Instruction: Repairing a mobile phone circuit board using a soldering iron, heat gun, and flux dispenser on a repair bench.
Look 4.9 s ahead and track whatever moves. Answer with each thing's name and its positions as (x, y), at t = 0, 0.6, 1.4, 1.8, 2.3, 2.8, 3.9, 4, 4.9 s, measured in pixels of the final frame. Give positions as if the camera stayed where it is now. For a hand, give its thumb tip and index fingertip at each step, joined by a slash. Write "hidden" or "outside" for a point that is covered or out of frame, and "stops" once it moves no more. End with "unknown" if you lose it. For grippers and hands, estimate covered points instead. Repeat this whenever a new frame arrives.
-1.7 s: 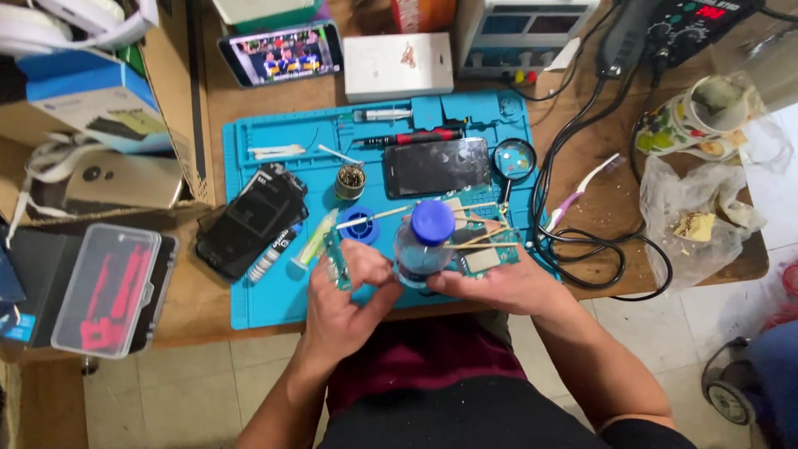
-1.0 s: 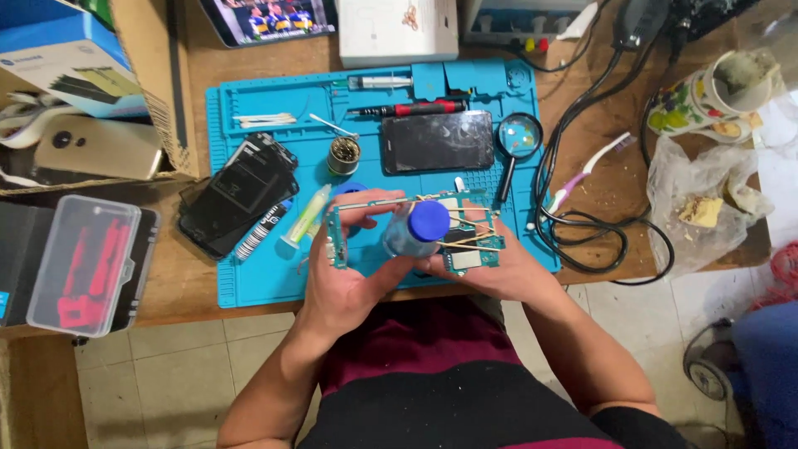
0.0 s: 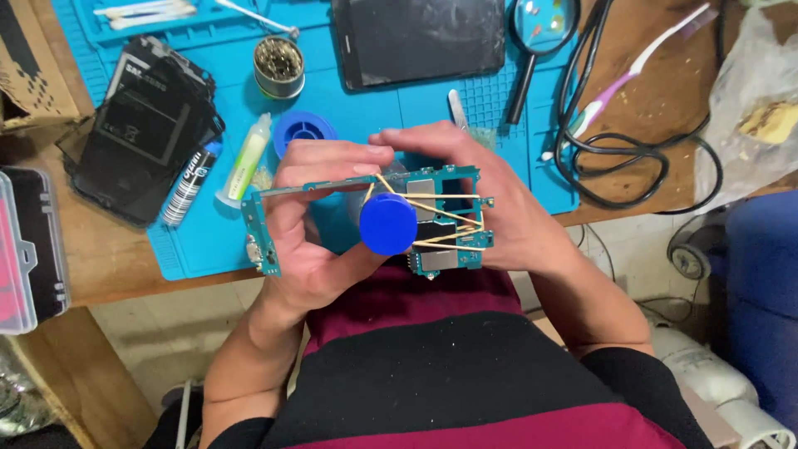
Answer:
blue-capped clear bottle with rubber-banded circuit board: (387, 218) (391, 220) (391, 221) (391, 222) (391, 224) (389, 221) (404, 230) stops
left hand: (399, 233)/(368, 179) (397, 245)/(372, 180) (392, 254)/(371, 184) (400, 256)/(372, 182) (402, 255)/(369, 182) (402, 249)/(361, 178) (421, 305)/(356, 190) (425, 308)/(359, 195) (429, 291)/(359, 193)
right hand: (406, 255)/(394, 144) (445, 279)/(441, 150) (445, 272)/(441, 171) (448, 286)/(439, 163) (453, 293)/(452, 161) (457, 294)/(452, 158) (552, 256)/(437, 175) (551, 253)/(433, 176) (519, 242)/(561, 210)

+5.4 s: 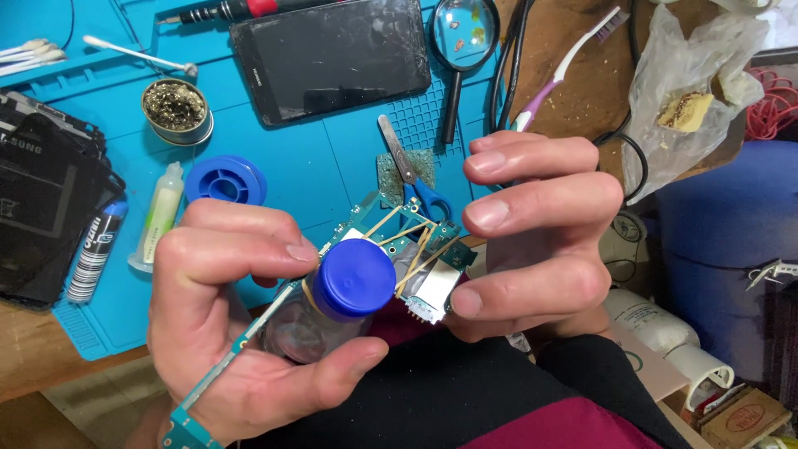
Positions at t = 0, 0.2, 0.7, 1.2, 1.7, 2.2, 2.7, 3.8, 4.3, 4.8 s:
blue-capped clear bottle with rubber-banded circuit board: (347, 289) (348, 289) (350, 284) (359, 289) (353, 291) (336, 277) (327, 257) (330, 260) (286, 238) (288, 237)
left hand: (379, 351)/(290, 262) (381, 350)/(289, 261) (379, 345)/(297, 257) (378, 306)/(308, 249) (362, 313)/(303, 251) (353, 300)/(300, 229) (347, 305)/(300, 215) (350, 300)/(303, 213) (313, 268)/(257, 187) (324, 270)/(263, 167)
right hand: (462, 310)/(472, 296) (458, 316)/(468, 296) (460, 320)/(482, 283) (482, 325)/(539, 249) (474, 321)/(528, 264) (475, 340)/(527, 260) (473, 326)/(510, 228) (468, 329)/(510, 244) (426, 294)/(459, 231) (591, 271)/(594, 250)

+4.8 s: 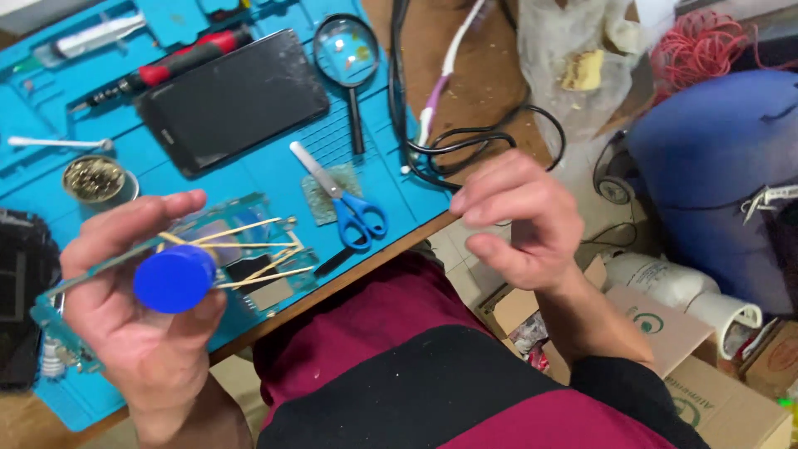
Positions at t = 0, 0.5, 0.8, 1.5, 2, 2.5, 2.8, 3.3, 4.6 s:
blue-capped clear bottle with rubber-banded circuit board: (182, 271) (175, 260) (174, 274) (186, 266) (157, 275) (153, 261) (149, 254) (184, 260) (187, 283)
soldering iron with green grip: hidden hidden hidden hidden hidden hidden (540, 197) (622, 232) (459, 279)
left hand: (220, 292)/(149, 214) (247, 309)/(158, 207) (238, 285)/(193, 231) (232, 274)/(163, 227) (238, 275)/(141, 236) (225, 277)/(138, 237) (232, 269)/(152, 247) (232, 267)/(155, 245) (235, 319)/(145, 233)
right hand: (475, 236)/(477, 217) (494, 200)/(505, 215) (431, 190)/(456, 192) (427, 186)/(440, 177) (455, 166)/(463, 161) (496, 175)/(508, 178) (535, 179)/(552, 192) (672, 162)/(648, 188) (507, 302)/(475, 260)

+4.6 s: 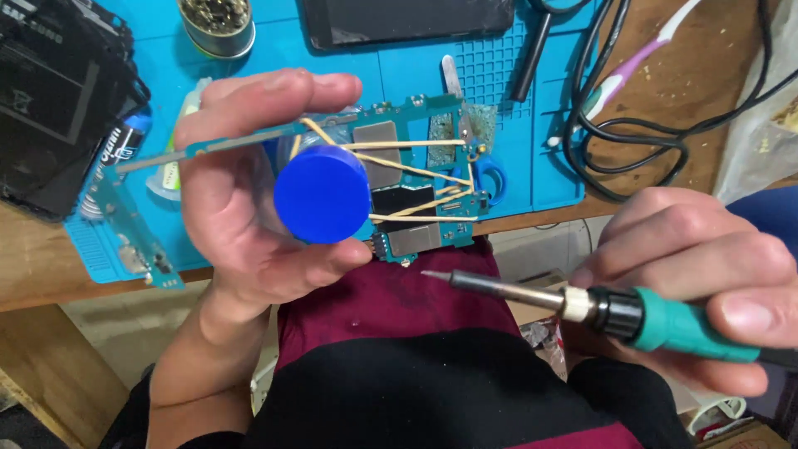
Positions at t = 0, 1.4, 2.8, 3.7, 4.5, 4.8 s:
soldering iron with green grip: (673, 327) (657, 319) (653, 317) stops
left hand: (358, 257)/(289, 102) (323, 182)/(284, 100) (307, 164)/(285, 102) (298, 185)/(284, 102) stops
right hand: (765, 395)/(721, 316) (749, 396)/(683, 315) (750, 392)/(681, 314) (749, 388)/(691, 310) (752, 389)/(684, 308) (747, 385)/(681, 307)

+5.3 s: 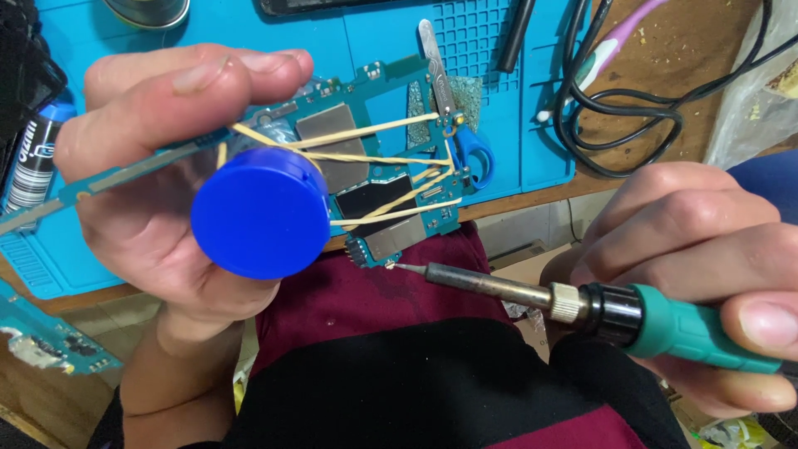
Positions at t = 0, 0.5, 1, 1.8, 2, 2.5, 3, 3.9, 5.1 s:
left hand: (263, 191)/(220, 95) (256, 235)/(220, 93) (261, 193)/(214, 95) (267, 199)/(219, 96) (269, 201)/(219, 95) (266, 190)/(222, 94) (266, 198)/(225, 97) (263, 214)/(220, 95) (267, 206)/(220, 99)
right hand: (787, 411)/(693, 322) (788, 416)/(701, 323) (789, 418)/(699, 325) (790, 420)/(707, 319) (788, 419)/(701, 316) (783, 412)/(683, 321) (785, 408)/(681, 321) (776, 404)/(683, 323) (755, 408)/(654, 323)

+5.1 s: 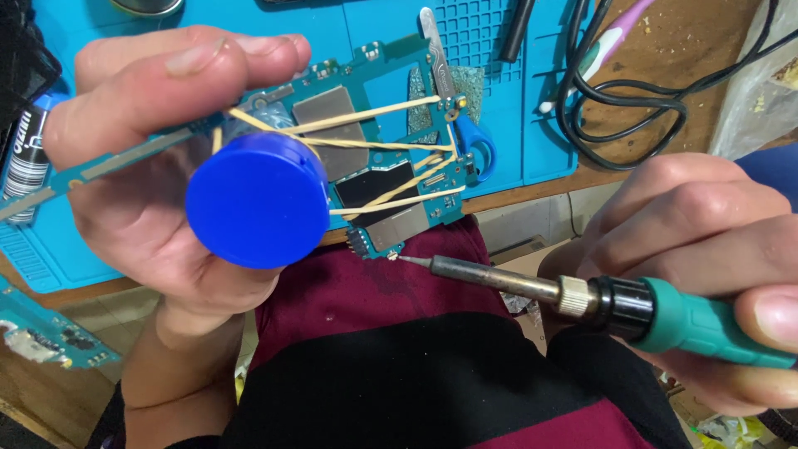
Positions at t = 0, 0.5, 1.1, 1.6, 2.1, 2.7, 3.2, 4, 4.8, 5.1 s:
blue-capped clear bottle with rubber-banded circuit board: (261, 190) (264, 189) (276, 185) (202, 171) (178, 107) (205, 108) (274, 214) (279, 283) (278, 278) (246, 260)
soldering iron with green grip: (681, 321) (705, 314) (746, 343) (733, 317) (649, 278) (627, 263) (741, 286) (719, 362) (627, 346) outside
left hand: (266, 194)/(216, 82) (272, 191)/(222, 82) (306, 235)/(212, 78) (271, 231)/(175, 39) (255, 153)/outside (279, 158)/outside (326, 258)/(107, 80) (241, 333)/(272, 188) (256, 318)/(253, 189) (278, 256)/(187, 136)
right hand: (768, 401)/(662, 315) (732, 336)/(679, 306) outside/(769, 338) outside/(700, 281) (677, 347)/(637, 250) (636, 319)/(627, 233) (743, 345)/(715, 289) (775, 448)/(756, 356) (710, 420)/(686, 338) outside

